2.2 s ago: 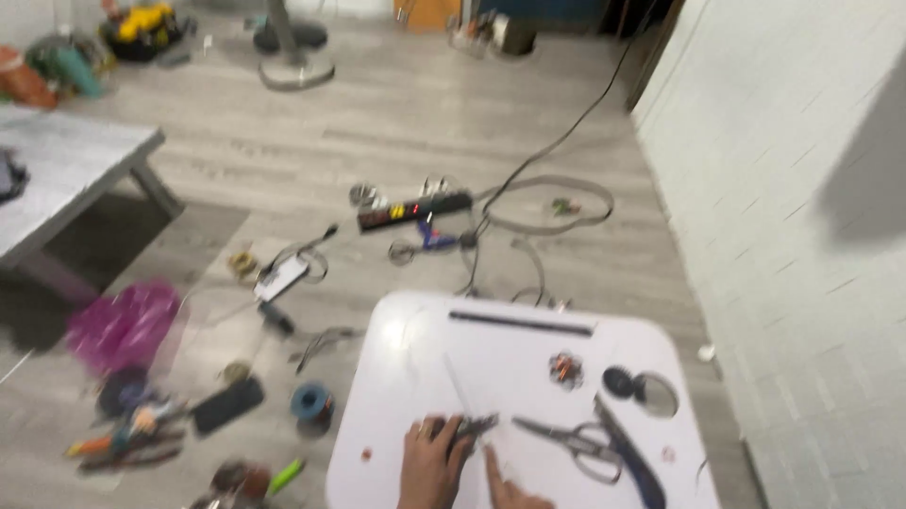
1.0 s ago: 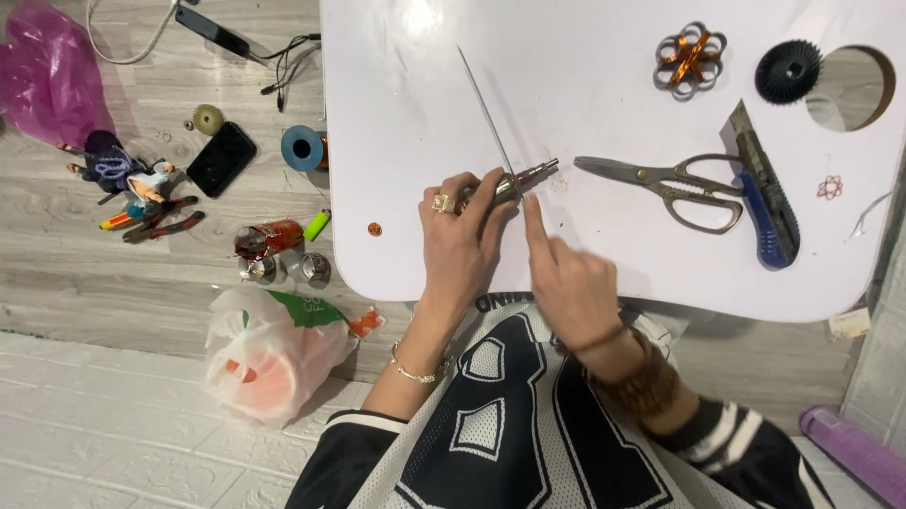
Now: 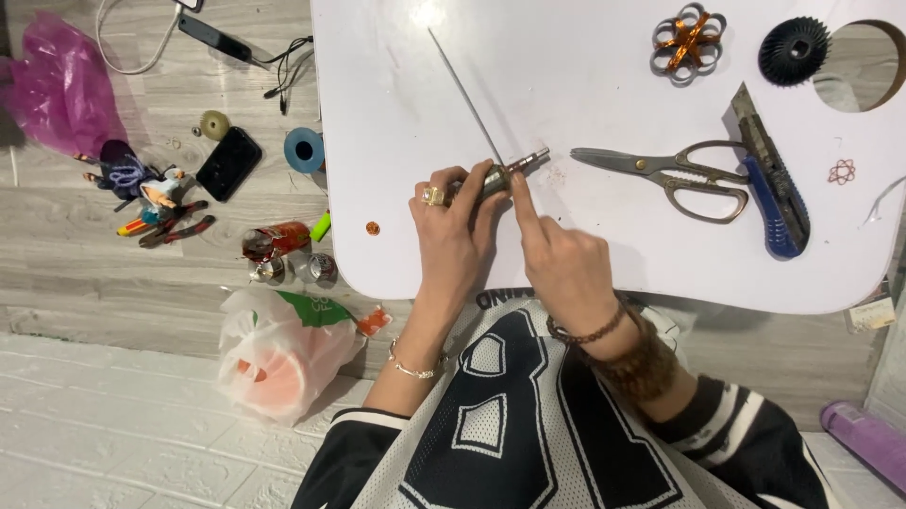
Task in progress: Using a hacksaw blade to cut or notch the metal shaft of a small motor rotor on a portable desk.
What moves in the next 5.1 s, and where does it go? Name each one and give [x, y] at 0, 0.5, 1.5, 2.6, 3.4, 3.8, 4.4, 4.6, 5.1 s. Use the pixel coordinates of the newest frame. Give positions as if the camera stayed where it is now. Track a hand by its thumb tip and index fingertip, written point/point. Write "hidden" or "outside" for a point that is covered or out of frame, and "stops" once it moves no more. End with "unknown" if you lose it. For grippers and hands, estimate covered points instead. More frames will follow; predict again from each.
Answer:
metal motor rotor with shaft: [490, 180] [489, 182] [482, 176] [490, 181] [488, 197] [488, 198] [491, 201] [491, 204] [488, 209]
green hacksaw blade: [478, 122] [488, 147] [481, 142] [505, 136] [486, 156] [475, 165] [487, 155] [484, 161] [476, 175]
left hand: [512, 194]/[491, 162] [510, 193]/[490, 161] [502, 189]/[484, 159] [505, 197]/[487, 163] [504, 213]/[485, 174] [504, 211]/[485, 177] [506, 216]/[488, 179] [506, 219]/[489, 182] [499, 224]/[485, 188]
right hand: [533, 227]/[517, 177] [539, 240]/[523, 191] [537, 243]/[516, 195] [560, 241]/[544, 198] [557, 264]/[540, 225] [550, 264]/[532, 227] [554, 259]/[540, 228] [552, 261]/[538, 229] [551, 266]/[532, 232]

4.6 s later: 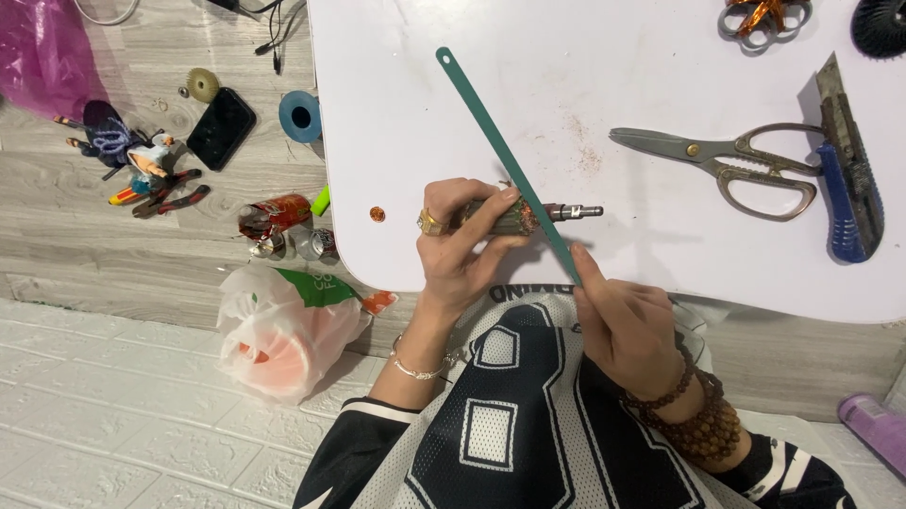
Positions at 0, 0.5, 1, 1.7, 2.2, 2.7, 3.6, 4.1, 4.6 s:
metal motor rotor with shaft: [517, 218] [513, 224] [511, 219] [509, 184] [507, 185] [507, 202] [522, 188] [517, 168] [493, 184]
green hacksaw blade: [511, 167] [502, 184] [512, 175] [519, 160] [515, 159] [516, 160] [542, 118] [602, 112] [700, 102]
left hand: [532, 235]/[516, 193] [525, 242]/[512, 201] [524, 236]/[510, 194] [527, 202]/[506, 162] [528, 203]/[508, 163] [530, 215]/[515, 178] [528, 201]/[525, 174] [527, 179]/[515, 150] [517, 207]/[509, 173]
right hand: [582, 287]/[569, 251] [580, 293]/[562, 255] [586, 292]/[573, 247] [579, 273]/[566, 219] [568, 265]/[557, 221] [554, 263]/[548, 211] [581, 194]/[578, 166] unknown

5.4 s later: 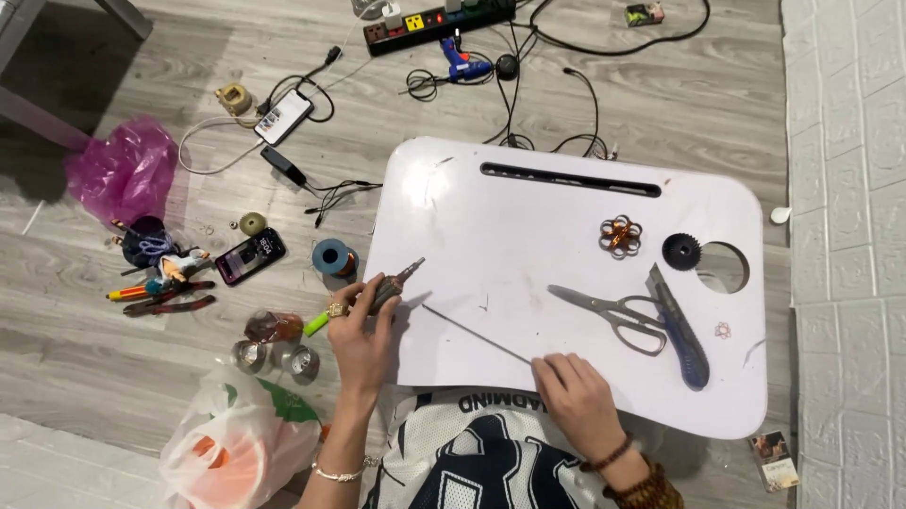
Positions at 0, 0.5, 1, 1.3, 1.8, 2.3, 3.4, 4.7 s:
metal motor rotor with shaft: [384, 290] [408, 302] [448, 329] [447, 334] [458, 351] [462, 352] [457, 347] [465, 344]
green hacksaw blade: [498, 346] [482, 279] [556, 281] [579, 258] [503, 314] [514, 338] [475, 260] [484, 249]
left hand: [396, 301]/[383, 275] [421, 314]/[408, 289] [456, 343]/[453, 314] [454, 346]/[455, 324] [457, 360]/[462, 336] [462, 361]/[465, 336] [463, 357]/[466, 333] [471, 359]/[471, 330]
right hand: [536, 372]/[536, 357] [516, 300]/[516, 297] [597, 312]/[594, 307] [619, 311]/[619, 299] [546, 344]/[545, 333] [535, 352]/[533, 341] [510, 278]/[504, 266] [512, 257]/[502, 252]

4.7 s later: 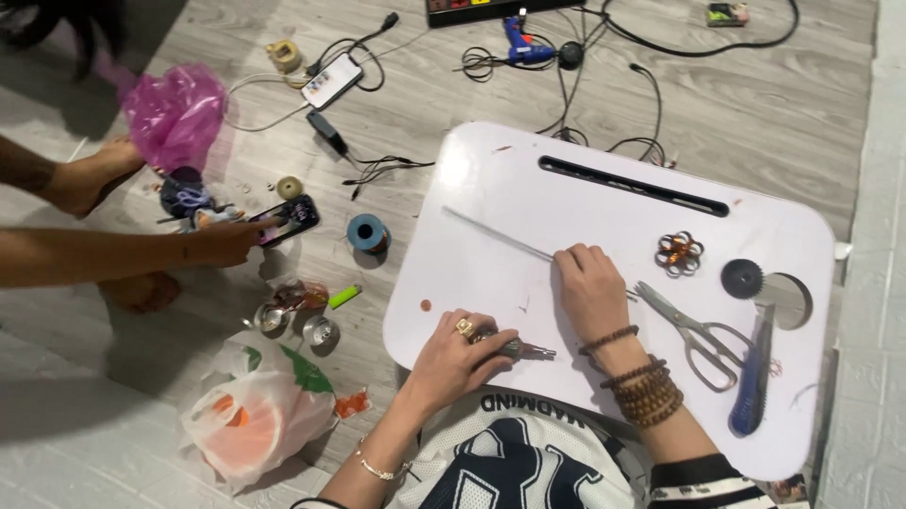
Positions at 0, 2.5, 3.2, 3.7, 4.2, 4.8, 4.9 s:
metal motor rotor with shaft: [508, 346] [505, 375] [520, 363] [519, 365] [523, 363] stops
green hacksaw blade: [539, 253] [519, 252] [539, 287] [523, 214] [567, 271] [537, 247] [538, 256]
left hand: [513, 362]/[516, 334] [511, 389]/[514, 371] [524, 379]/[528, 353] [525, 379]/[530, 353] stops
right hand: [567, 266]/[557, 260] [547, 271]/[540, 259] [572, 301]/[563, 288] [555, 220]/[547, 214] [604, 271]/[594, 262] [571, 250]/[563, 243] [564, 254]/[560, 245]

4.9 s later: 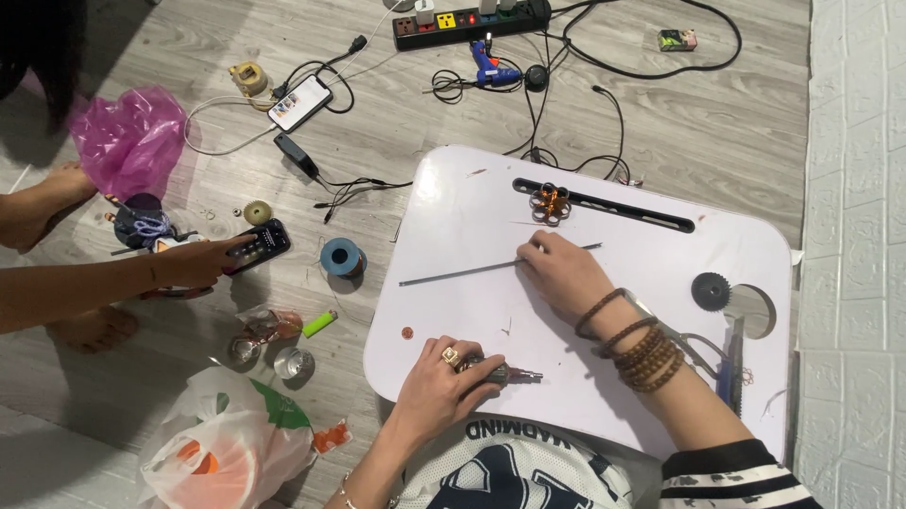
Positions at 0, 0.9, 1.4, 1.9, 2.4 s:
flower-shaped copper coil piece: [549, 204] [640, 221] [663, 241] stops
right hand: [526, 262]/[522, 254] [658, 220]/[661, 209] [536, 269]/[522, 251] [540, 262]/[539, 251] [558, 259]/[552, 253]

